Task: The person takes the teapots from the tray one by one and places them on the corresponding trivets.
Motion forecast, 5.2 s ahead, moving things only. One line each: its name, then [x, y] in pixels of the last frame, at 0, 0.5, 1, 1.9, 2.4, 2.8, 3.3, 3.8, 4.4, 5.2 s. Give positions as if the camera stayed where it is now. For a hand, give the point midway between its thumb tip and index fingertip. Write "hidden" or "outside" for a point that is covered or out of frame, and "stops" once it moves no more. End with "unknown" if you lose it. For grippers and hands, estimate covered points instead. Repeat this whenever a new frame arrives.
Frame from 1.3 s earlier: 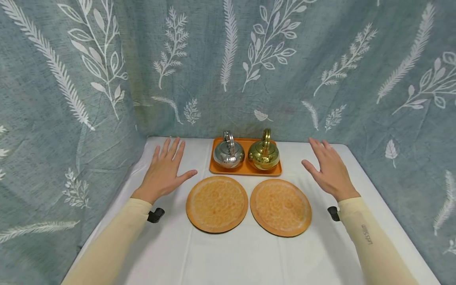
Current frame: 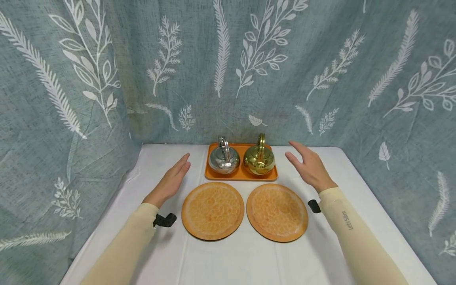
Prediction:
left hand: [182, 157] [184, 154] [187, 156] [189, 158] [189, 160] stops
right hand: [277, 147] [274, 145] [274, 141] [272, 142] [267, 140] [266, 140] [262, 140] [257, 140] [250, 142] [251, 145]

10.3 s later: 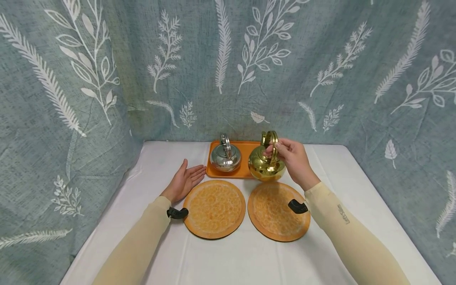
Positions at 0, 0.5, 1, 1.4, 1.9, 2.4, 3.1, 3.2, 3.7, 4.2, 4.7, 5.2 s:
gold teapot: [267, 163] [271, 166] [273, 169] [274, 171] [276, 175] [278, 177] [280, 183] [281, 184] [281, 189] [281, 192] [281, 196] [283, 199]
right hand: [261, 143] [265, 147] [268, 151] [270, 152] [271, 157] [274, 160] [278, 165] [278, 166] [278, 172] [278, 177] [279, 180] [280, 183]

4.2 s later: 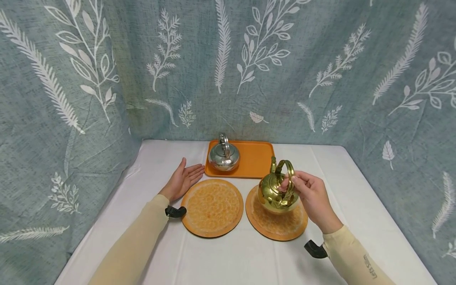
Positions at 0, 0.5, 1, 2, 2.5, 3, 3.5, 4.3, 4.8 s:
gold teapot: [279, 192] [279, 196] [280, 199] stops
right hand: [277, 176] [277, 180] [278, 183] [278, 187] [277, 188] [277, 188] [280, 183] [287, 170] [283, 162]

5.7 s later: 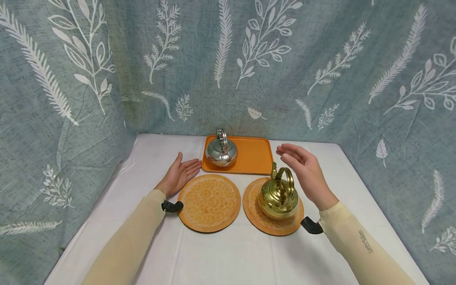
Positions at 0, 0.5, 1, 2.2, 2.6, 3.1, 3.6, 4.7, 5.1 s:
right hand: [272, 150] [264, 146] [260, 141] [252, 137] [249, 137] [247, 137] [245, 137] [241, 134] [239, 134]

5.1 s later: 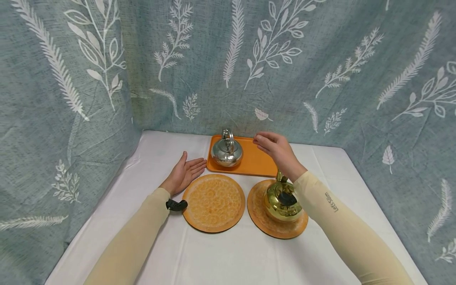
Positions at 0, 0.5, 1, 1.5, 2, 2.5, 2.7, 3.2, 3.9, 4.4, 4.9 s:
right hand: [247, 135] [243, 134] [240, 132] [239, 132] [234, 130] [230, 128] [229, 128] [227, 128] [226, 127] [223, 129] [220, 133]

